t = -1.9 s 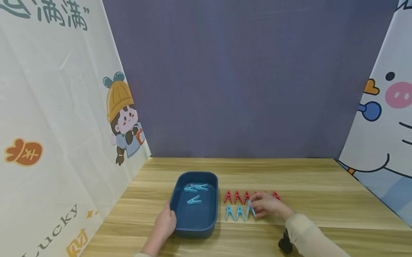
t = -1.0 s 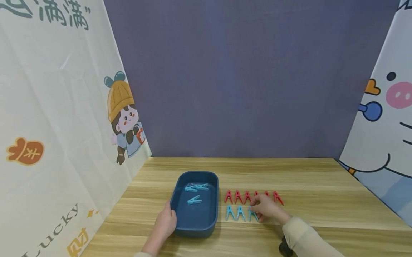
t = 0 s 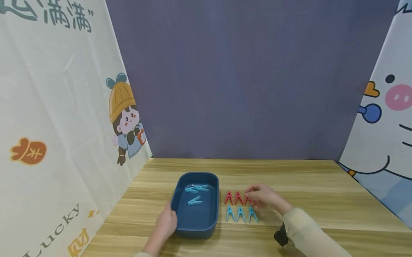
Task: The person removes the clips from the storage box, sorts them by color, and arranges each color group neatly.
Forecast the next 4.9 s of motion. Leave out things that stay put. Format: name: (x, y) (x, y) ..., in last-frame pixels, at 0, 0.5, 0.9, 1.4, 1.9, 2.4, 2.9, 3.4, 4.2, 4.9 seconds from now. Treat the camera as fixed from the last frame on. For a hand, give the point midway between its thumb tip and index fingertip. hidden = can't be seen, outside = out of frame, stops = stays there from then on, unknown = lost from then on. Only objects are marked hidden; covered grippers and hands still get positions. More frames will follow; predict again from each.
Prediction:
right hand: (248, 195) (237, 187) (226, 185) (217, 181) (205, 180) (194, 179) (191, 179) (193, 189) (195, 198) (191, 195)

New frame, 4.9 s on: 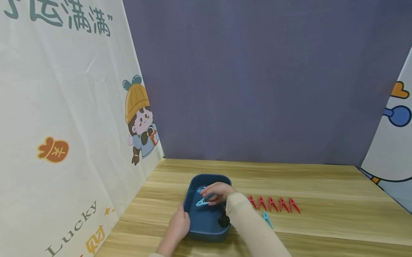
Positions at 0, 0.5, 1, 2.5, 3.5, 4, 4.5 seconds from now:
light blue clip: (203, 203) (203, 193) (207, 184) (220, 179) (232, 175) (238, 173) (245, 172)
right hand: (203, 196) (202, 188) (205, 180) (219, 177) (234, 172) (240, 171) (247, 169)

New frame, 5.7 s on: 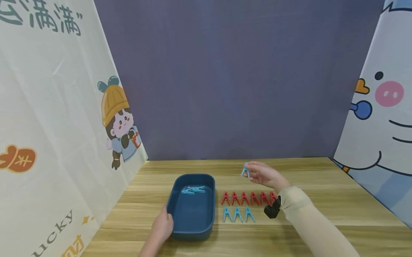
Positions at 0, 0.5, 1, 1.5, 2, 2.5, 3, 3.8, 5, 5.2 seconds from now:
light blue clip: (245, 171) (251, 174) (256, 177) (259, 182) (261, 187) (261, 193) (263, 197) (262, 205) (261, 213) (261, 213)
right hand: (247, 167) (253, 171) (258, 174) (260, 180) (262, 185) (263, 190) (264, 195) (263, 203) (262, 212) (262, 210)

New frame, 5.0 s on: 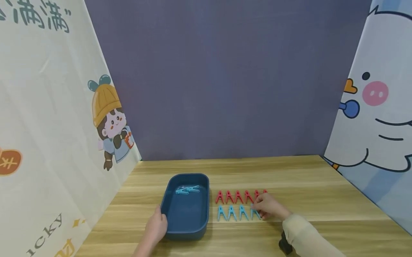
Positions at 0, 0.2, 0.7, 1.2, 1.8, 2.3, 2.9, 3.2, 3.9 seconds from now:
right hand: (256, 210) (255, 208) (253, 194) (244, 186) (230, 184) (217, 181) (201, 181) (193, 182) (182, 180)

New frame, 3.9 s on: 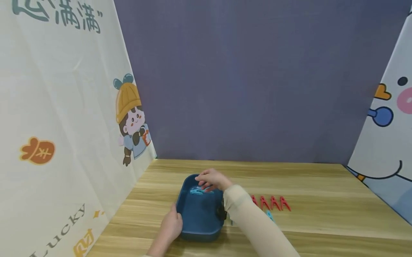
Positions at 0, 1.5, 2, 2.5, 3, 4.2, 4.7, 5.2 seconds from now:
light blue clip: (196, 191) (192, 194) (193, 191) (196, 187) (197, 179) (203, 175) (214, 174) (226, 173)
right hand: (198, 180) (196, 191) (197, 191) (199, 189) (195, 183) (203, 179) (215, 177) (227, 175)

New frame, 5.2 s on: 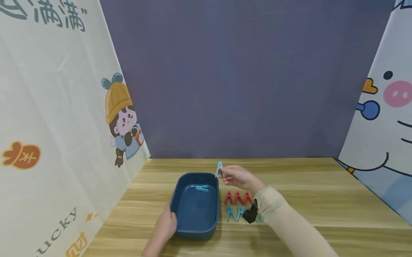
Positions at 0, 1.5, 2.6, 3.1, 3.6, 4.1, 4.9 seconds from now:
light blue clip: (220, 170) (244, 173) (259, 182) (265, 188) (271, 195) (274, 202) (276, 212)
right hand: (221, 172) (245, 172) (260, 181) (265, 188) (271, 195) (276, 201) (278, 214)

